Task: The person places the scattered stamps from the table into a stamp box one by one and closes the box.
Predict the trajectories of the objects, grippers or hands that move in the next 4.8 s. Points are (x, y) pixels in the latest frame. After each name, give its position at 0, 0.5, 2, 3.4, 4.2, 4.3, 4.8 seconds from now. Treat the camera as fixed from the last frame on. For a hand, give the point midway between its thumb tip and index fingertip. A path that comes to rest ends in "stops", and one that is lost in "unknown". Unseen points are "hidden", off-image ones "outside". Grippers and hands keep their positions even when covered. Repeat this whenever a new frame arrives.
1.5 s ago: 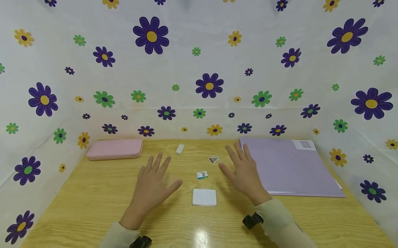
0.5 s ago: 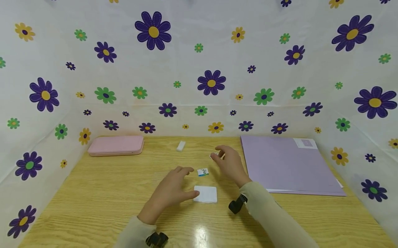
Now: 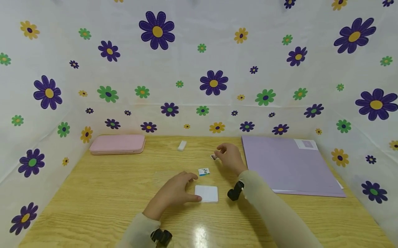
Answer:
brown and pink picture stamp: (215, 156) (214, 157) (215, 158) (209, 165) (201, 181) (200, 183) (198, 190)
right hand: (216, 150) (218, 153) (219, 155) (212, 160) (203, 174) (202, 176) (201, 183)

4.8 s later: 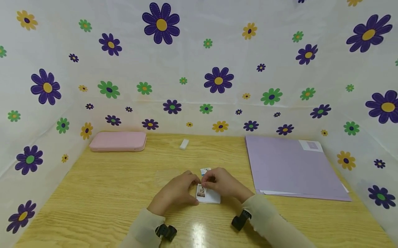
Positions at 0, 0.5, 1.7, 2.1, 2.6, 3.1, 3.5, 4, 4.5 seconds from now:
right hand: (203, 183) (202, 184) (203, 186) (203, 186) (203, 185) (204, 183) (206, 175) (208, 166) (209, 164)

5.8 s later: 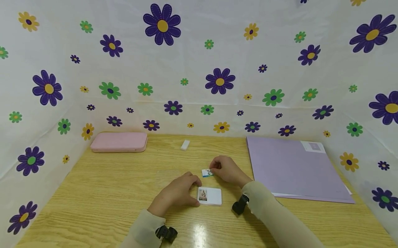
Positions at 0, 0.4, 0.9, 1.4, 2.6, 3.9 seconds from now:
white stamp with blue-green stripe: (207, 173) (208, 172) (210, 173) (212, 174) (215, 186) (214, 195)
right hand: (211, 168) (213, 168) (214, 168) (215, 171) (219, 182) (218, 190)

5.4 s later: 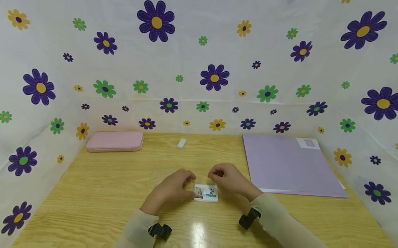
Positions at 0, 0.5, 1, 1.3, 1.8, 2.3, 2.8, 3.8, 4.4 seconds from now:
clear plastic box lid: (163, 176) (163, 176) (163, 176) (163, 176) (163, 176) (163, 176) (165, 176) (169, 176) (175, 180)
left hand: (197, 185) (182, 174) (170, 172) (163, 172) (157, 172) (160, 174) (160, 175) (164, 175) (170, 177)
right hand: (210, 175) (199, 167) (187, 166) (183, 167) (178, 168) (177, 171) (175, 174) (178, 174) (185, 175)

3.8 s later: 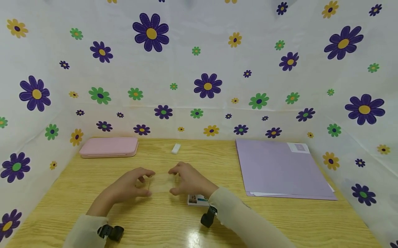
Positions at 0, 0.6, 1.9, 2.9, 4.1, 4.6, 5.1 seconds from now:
clear plastic box lid: (162, 183) (167, 186) (190, 189) (199, 195) stops
left hand: (156, 181) (163, 184) (183, 187) (193, 192) (193, 194) stops
right hand: (171, 180) (177, 181) (198, 187) (207, 193) (207, 195) stops

